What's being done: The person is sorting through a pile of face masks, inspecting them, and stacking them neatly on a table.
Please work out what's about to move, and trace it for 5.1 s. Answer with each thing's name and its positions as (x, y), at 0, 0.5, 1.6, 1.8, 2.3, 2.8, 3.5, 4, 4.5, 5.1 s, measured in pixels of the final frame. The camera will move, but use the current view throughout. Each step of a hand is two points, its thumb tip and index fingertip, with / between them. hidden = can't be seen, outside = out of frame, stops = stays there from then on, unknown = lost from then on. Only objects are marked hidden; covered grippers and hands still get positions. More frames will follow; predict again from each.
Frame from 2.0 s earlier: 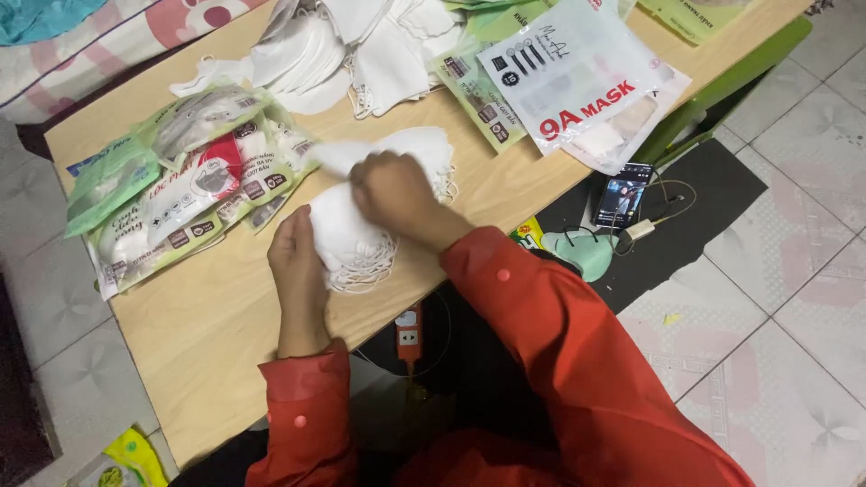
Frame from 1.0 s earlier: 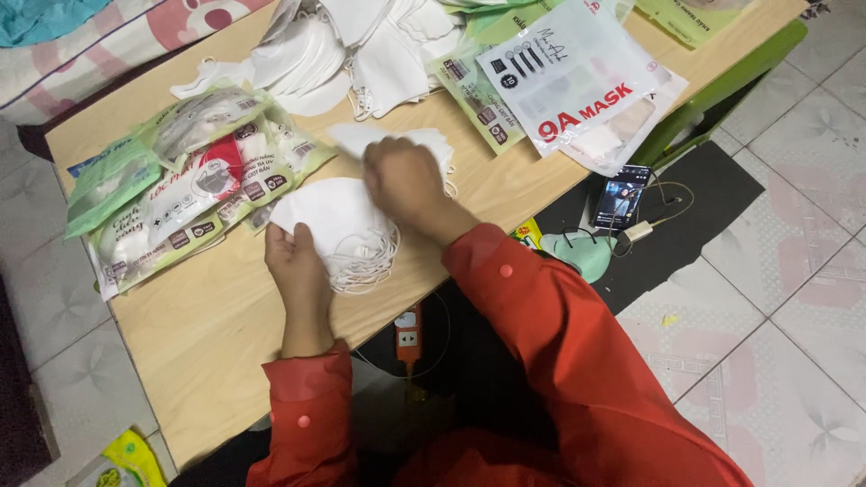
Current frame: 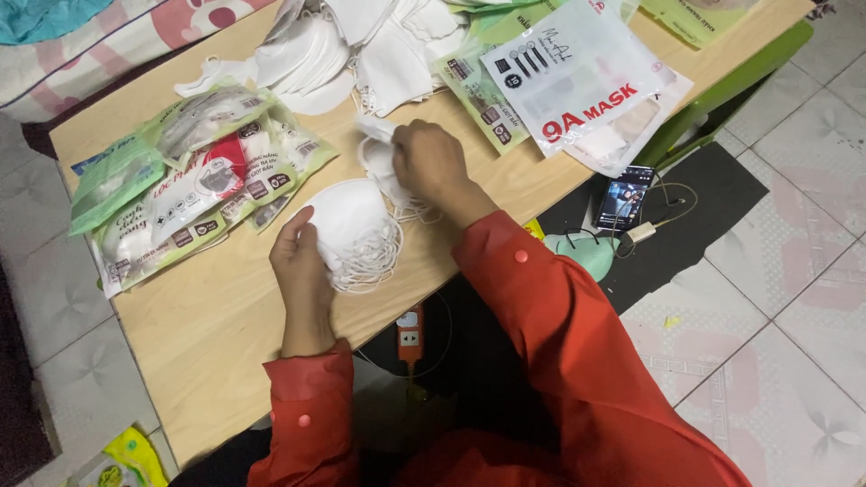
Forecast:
stack of white face masks: (348, 230) (346, 230) (344, 237) (346, 231) (346, 231) (349, 228) (345, 226) (348, 228) (349, 231) (356, 248)
small stack of white face masks: (390, 170) (390, 170) (390, 170) (390, 170) (390, 170) (390, 170) (390, 170) (411, 161) (368, 130) (346, 185)
left hand: (310, 229)/(310, 213) (314, 231)/(296, 211) (300, 217)/(312, 209) (306, 220)/(312, 209) (304, 218)/(315, 218) (292, 216)/(307, 215) (313, 224)/(298, 223) (321, 226)/(319, 214) (316, 214)/(324, 214) (317, 210)/(318, 199)
right hand: (401, 155)/(395, 147) (401, 181)/(394, 165) (361, 221)/(351, 213) (377, 204)/(366, 176) (372, 177)/(375, 167) (403, 97)/(402, 96) (396, 160)/(397, 144) (419, 149)/(424, 136) (410, 107)/(417, 98) (364, 163)/(369, 155)

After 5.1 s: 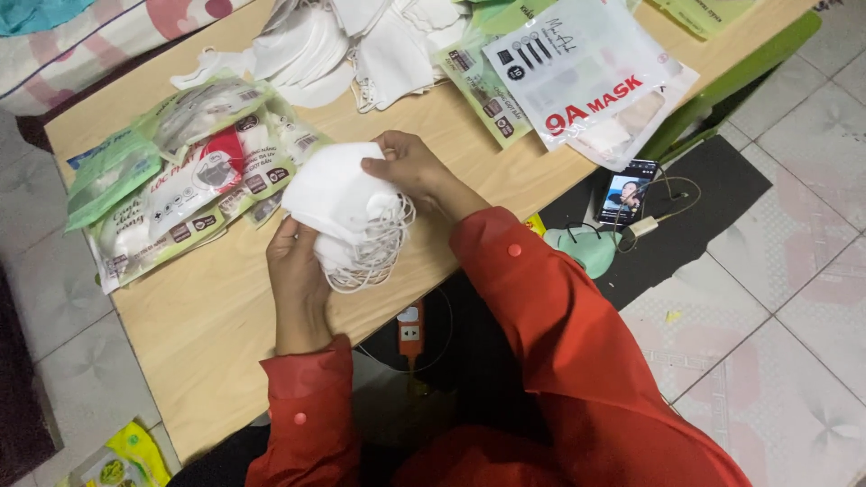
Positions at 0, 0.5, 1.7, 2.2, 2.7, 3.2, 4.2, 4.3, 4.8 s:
stack of white face masks: (355, 246) (349, 222) (348, 222) (349, 237) (343, 221) (347, 230) (349, 224) (356, 211) (404, 151)
small stack of white face masks: (341, 192) (344, 186) (335, 198) (320, 167) (326, 209) (311, 171) hidden hidden hidden
bunch of white folded face masks: hidden hidden hidden hidden hidden hidden (236, 219) (238, 218) (339, 213)
left hand: (315, 208)/(316, 197) (293, 211)/(294, 228) (293, 210)/(304, 203) (299, 210)/(307, 214) (306, 208)/(297, 199) (302, 217)/(302, 209) (196, 254)/(192, 256) (197, 251)/(196, 251) (307, 220)/(309, 216)
right hand: (363, 159)/(368, 151) (370, 151)/(374, 143) (362, 169)/(364, 152) (371, 129)/(378, 110) (367, 163)/(368, 168) (375, 120)/(371, 121) (343, 271)/(316, 223) (354, 255)/(328, 207) (414, 182)/(399, 141)

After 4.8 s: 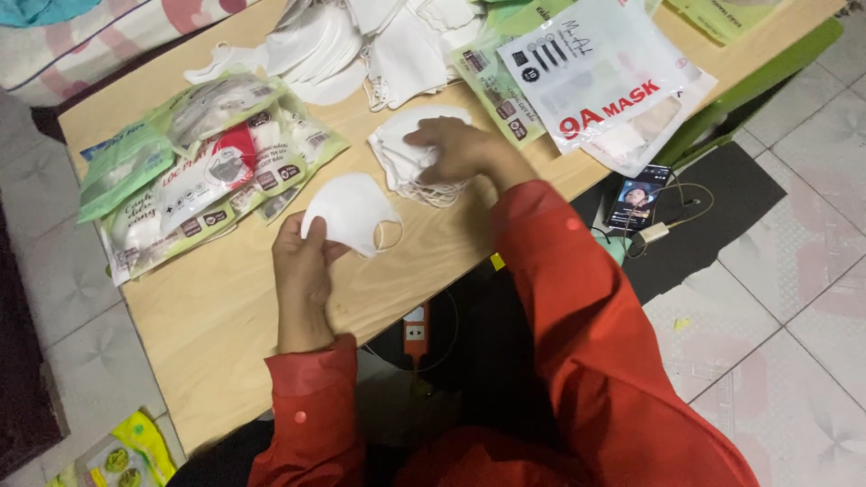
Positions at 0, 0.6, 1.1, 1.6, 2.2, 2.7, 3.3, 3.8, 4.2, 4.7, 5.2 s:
bunch of white folded face masks: (349, 212) (354, 214) (342, 222) (348, 228) (352, 223) (343, 222) (345, 235) (350, 242) (360, 228) (335, 226) (354, 231)
left hand: (317, 219)/(319, 214) (322, 224)/(311, 208) (296, 207)/(318, 205) (319, 220)/(273, 193) (301, 199)/(322, 203) (300, 210)/(311, 204) (308, 227)/(315, 210) (313, 220)/(315, 215) (317, 218)/(319, 210) (299, 220)/(299, 224) (318, 226)/(312, 210)
right hand: (424, 183)/(410, 142) (441, 134)/(438, 129) (372, 173)/(370, 169) (420, 165)/(422, 140) (368, 161)/(368, 154) (397, 174)/(398, 154) (356, 179)/(357, 177) (333, 210)/(334, 198) (417, 145)/(420, 135) (321, 259)/(326, 245) (405, 164)/(405, 154)

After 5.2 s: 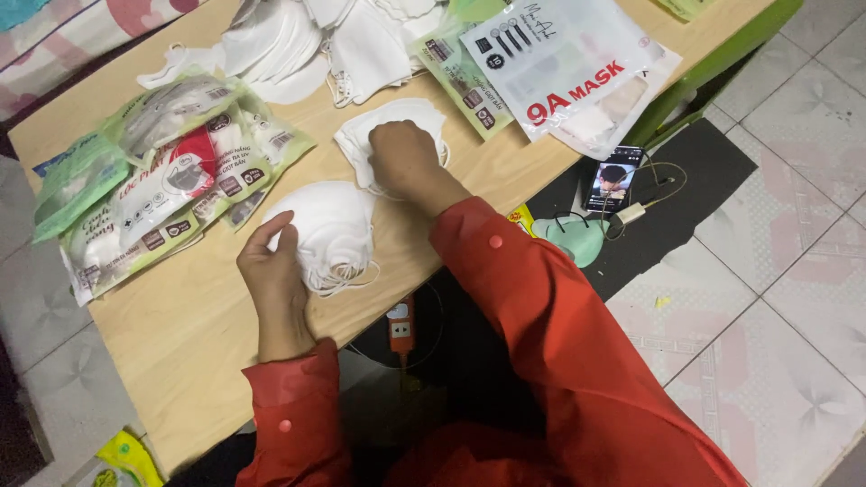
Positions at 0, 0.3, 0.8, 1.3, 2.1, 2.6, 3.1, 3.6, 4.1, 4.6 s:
left hand: (292, 230)/(285, 214) (284, 224)/(281, 214) (288, 220)/(289, 219) (305, 226)/(290, 209) (281, 216)/(291, 215) (281, 226)/(272, 219) (282, 226)/(272, 210) (279, 220)/(283, 204) (287, 235)/(228, 215) (265, 214)/(286, 212)
right hand: (379, 160)/(379, 150) (371, 127)/(374, 133) (303, 219)/(301, 219) (386, 168)/(386, 146) (312, 245)/(306, 237) (388, 168)/(385, 153) (406, 144)/(425, 113) (362, 112)/(363, 100) (378, 154)/(381, 127) (351, 128)/(357, 129)

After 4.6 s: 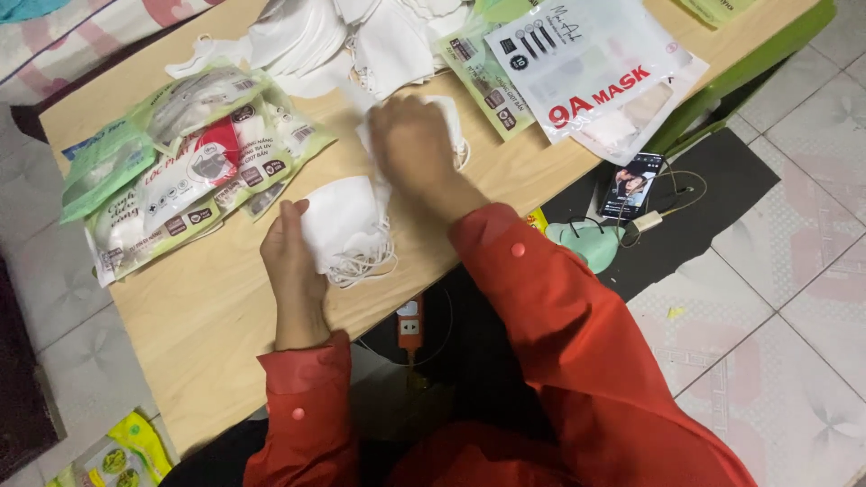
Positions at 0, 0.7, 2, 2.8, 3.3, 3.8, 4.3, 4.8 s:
left hand: (287, 206)/(307, 205) (317, 217)/(289, 196) (317, 216)/(301, 204) (297, 198)/(317, 202) (313, 217)/(272, 187) (319, 211)/(321, 198) (316, 205)/(320, 198) (307, 202)/(302, 207)
right hand: (375, 125)/(380, 126) (405, 158)/(409, 141) (379, 157)/(375, 147) (379, 145)/(379, 139) (423, 157)/(417, 141) (414, 136)/(415, 128) (371, 176)/(365, 166) (408, 122)/(406, 122)

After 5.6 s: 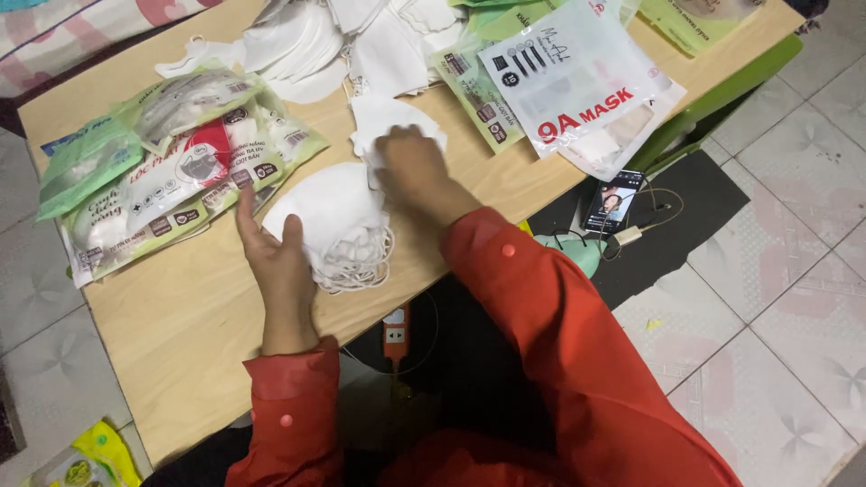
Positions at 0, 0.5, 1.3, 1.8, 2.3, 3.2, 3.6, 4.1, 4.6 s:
left hand: (289, 221)/(241, 192) (303, 223)/(306, 204) (303, 226)/(307, 206) (292, 213)/(295, 207) (301, 214)/(300, 215) (278, 205)/(297, 202) (288, 207)/(278, 201) (305, 211)/(303, 206) (279, 202)/(300, 194)
right hand: (381, 175)/(381, 155) (421, 171)/(410, 159) (412, 132)/(406, 123) (350, 228)/(341, 219) (405, 166)/(414, 123) (334, 217)/(326, 207) (398, 169)/(398, 146) (402, 152)/(401, 145) (344, 206)/(338, 204)

